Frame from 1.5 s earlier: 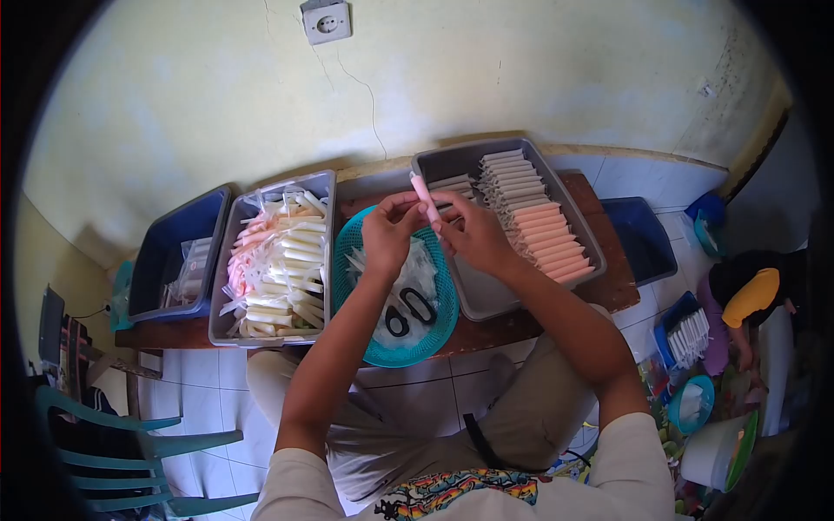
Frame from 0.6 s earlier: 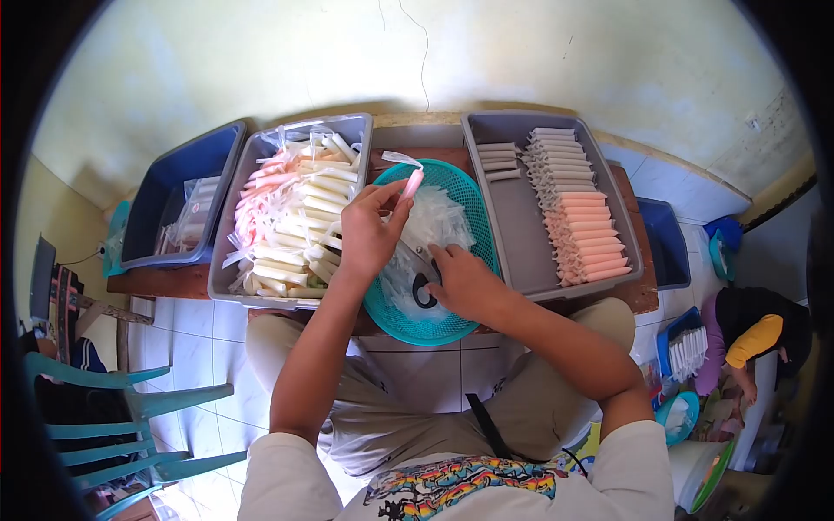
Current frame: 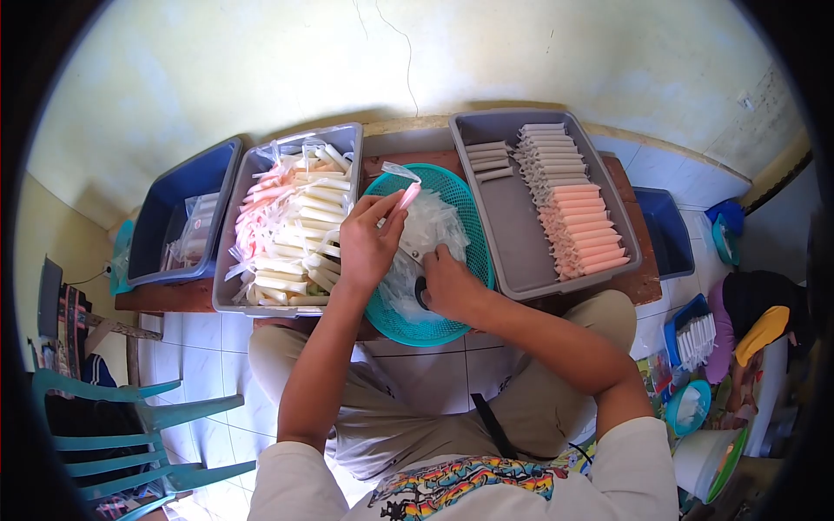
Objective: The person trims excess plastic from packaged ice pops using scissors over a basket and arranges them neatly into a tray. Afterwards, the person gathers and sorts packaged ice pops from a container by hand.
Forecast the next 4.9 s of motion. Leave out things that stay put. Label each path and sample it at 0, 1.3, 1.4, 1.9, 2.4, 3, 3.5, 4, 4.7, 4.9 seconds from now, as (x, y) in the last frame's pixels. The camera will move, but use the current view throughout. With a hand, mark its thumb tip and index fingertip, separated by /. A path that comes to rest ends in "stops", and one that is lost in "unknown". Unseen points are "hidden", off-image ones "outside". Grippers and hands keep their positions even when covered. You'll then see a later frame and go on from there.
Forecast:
black-handled scissors: (424, 276) (436, 235) (437, 235) (440, 239) (437, 244) (441, 242) (440, 245) (432, 248) (421, 257) (422, 262)
pink ice pop: (404, 201) (383, 193) (385, 194) (389, 197) (387, 200) (390, 204) (389, 204) (381, 195) (383, 202) (391, 203)
left hand: (402, 211)/(401, 191) (374, 203)/(374, 187) (373, 205)/(375, 188) (376, 208)/(378, 191) (374, 208)/(376, 193) (379, 212)/(381, 200) (375, 212)/(379, 198) (368, 207)/(375, 183) (378, 218)/(379, 188) (385, 219)/(387, 190)
right hand: (427, 294)/(432, 265) (435, 274)/(434, 213) (434, 274)/(436, 212) (435, 276)/(438, 217) (427, 277)/(434, 225) (426, 271)/(435, 218) (426, 273)/(433, 224) (431, 280)/(431, 232) (423, 285)/(425, 245) (422, 280)/(426, 257)

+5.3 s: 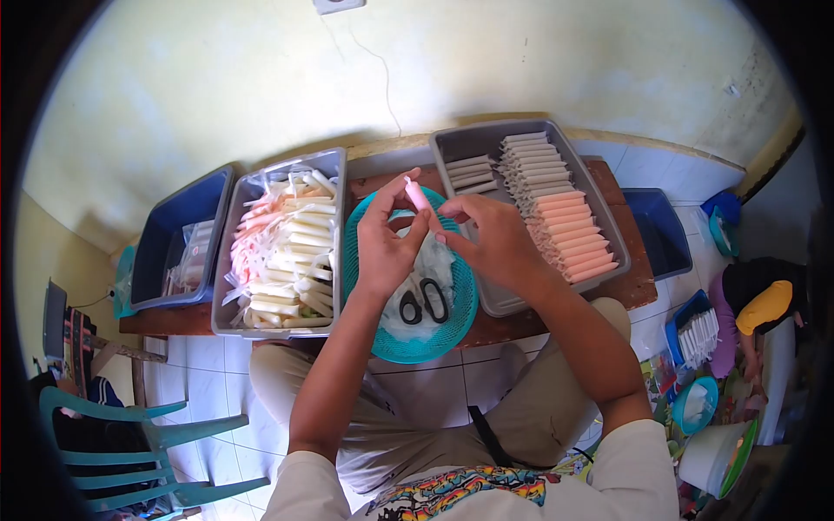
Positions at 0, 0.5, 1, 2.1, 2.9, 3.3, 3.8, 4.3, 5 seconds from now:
pink ice pop: (420, 201) (524, 174) (542, 183) (545, 193) (553, 191) stops
grayish-white ice pop: (478, 188) (478, 188) (478, 188) (478, 188) (478, 188) (478, 188) (481, 187) (482, 186) (500, 178)
left hand: (428, 214)/(417, 174) (525, 173)/(517, 160) (530, 184)/(528, 175) (533, 201)/(537, 191) (509, 178)/(512, 170) (471, 175)/(475, 175) (465, 184)/(464, 188) (466, 187)/(464, 189) (490, 181)/(488, 170)
right hand: (442, 231)/(449, 214) (539, 181)/(540, 175) (564, 176)/(559, 175) (569, 192)/(559, 187) (550, 175)/(535, 160) (510, 171)/(499, 167) (488, 184)/(489, 190) (487, 188)/(489, 195) (515, 180)/(514, 174)

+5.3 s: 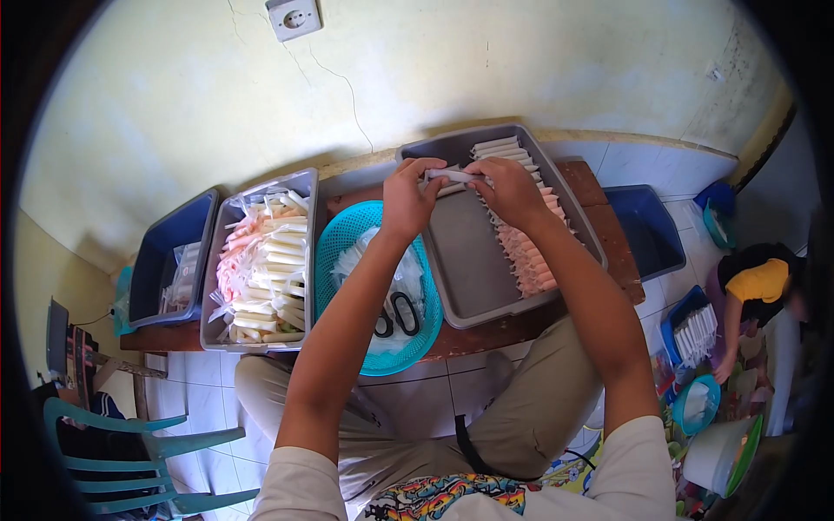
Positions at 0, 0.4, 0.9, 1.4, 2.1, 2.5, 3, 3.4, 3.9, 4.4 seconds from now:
black-handled scissors: (394, 306) (394, 306) (394, 306) (394, 306) (394, 306) (381, 309) (383, 300) (385, 292) (378, 284) (381, 285)
grayish-white ice pop: (455, 176) (383, 181) (339, 220) (335, 251) (316, 247) (320, 247) (304, 249) (282, 243) (286, 244) (285, 251)
left hand: (444, 179)/(440, 161) (400, 187)/(394, 173) (376, 231)/(374, 215) (376, 270)/(375, 247) (347, 266)/(344, 245) (348, 264)/(346, 244) (339, 259)/(336, 240) (315, 253)/(310, 232) (311, 258)/(310, 238) (314, 261)/(317, 242)
right hand: (470, 182)/(471, 173) (410, 197)/(413, 178) (384, 230)/(383, 213) (395, 217)/(393, 218) (379, 280)/(384, 255) (385, 315)/(390, 282) (381, 320)/(387, 271) (375, 335)/(377, 267) (364, 333)/(362, 255) (359, 328)/(365, 254)

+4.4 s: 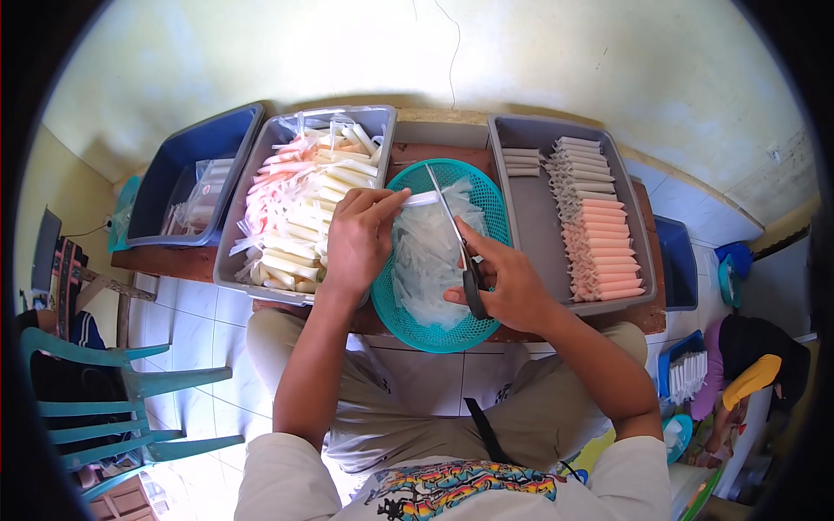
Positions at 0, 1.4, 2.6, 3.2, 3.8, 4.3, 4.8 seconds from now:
black-handled scissors: (465, 257) (458, 264) (435, 271) (466, 291) stops
grayish-white ice pop: (418, 199) (408, 205) (412, 200) (453, 204) (594, 176) stops
left hand: (392, 211)/(405, 191) (383, 212)/(396, 196) (413, 220)/(396, 158) (440, 207)/(439, 173) (580, 167)/(579, 157) (571, 173)/(580, 168) (576, 179)/(583, 176)
right hand: (442, 302)/(458, 219) (439, 295)/(448, 226) (445, 284)/(443, 240) (485, 245)/(493, 227) (610, 185)/(613, 175) (611, 180)/(608, 176) (610, 179)/(602, 179)

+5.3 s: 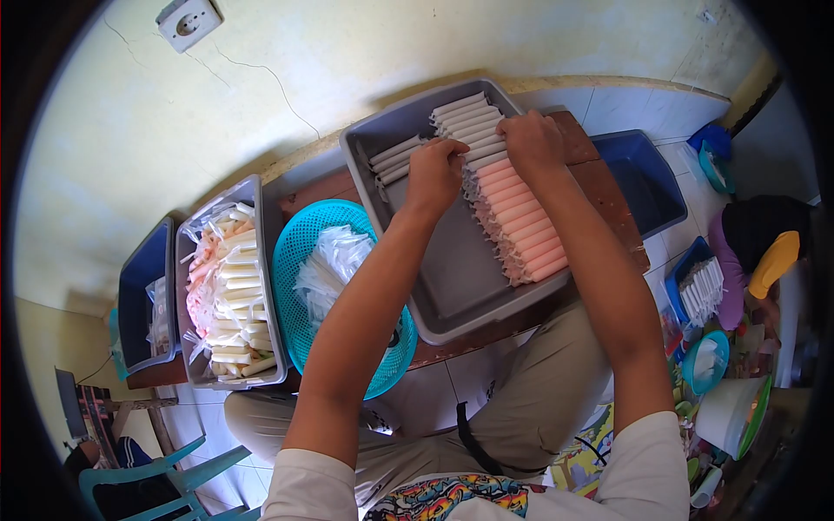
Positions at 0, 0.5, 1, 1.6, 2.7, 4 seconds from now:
left hand: (459, 156)/(464, 147) (462, 158)/(463, 150) (460, 150)/(462, 139) (459, 154)/(454, 126) (457, 141)/(447, 115) (443, 136)/(438, 109)
right hand: (507, 129)/(504, 135) (514, 137)/(510, 140) (503, 132)/(498, 123) (466, 150)/(478, 118) (463, 139)/(471, 109) (455, 130)/(466, 100)

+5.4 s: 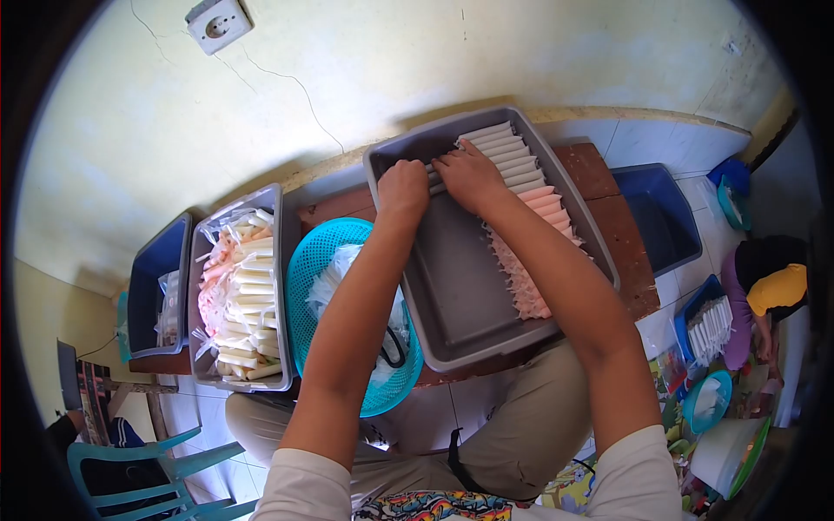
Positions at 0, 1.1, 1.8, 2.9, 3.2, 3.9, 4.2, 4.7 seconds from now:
grayish-white ice pop: (434, 176) (435, 180) (412, 173) (327, 267) (332, 282) (327, 284) (316, 288) (307, 282)
left hand: (415, 178)/(416, 180) (413, 179)/(417, 181) (412, 173)/(407, 156) (328, 280)/(322, 259) (333, 299)/(325, 274) (325, 305)/(319, 281) (313, 309)/(306, 284) (302, 303)/(293, 281)
right hand: (444, 171)/(436, 162) (445, 172)/(444, 172) (417, 185)/(423, 174) (330, 263)/(326, 248) (333, 269)/(330, 262) (345, 241)/(347, 242) (343, 241)/(341, 239) (342, 236)/(341, 230)

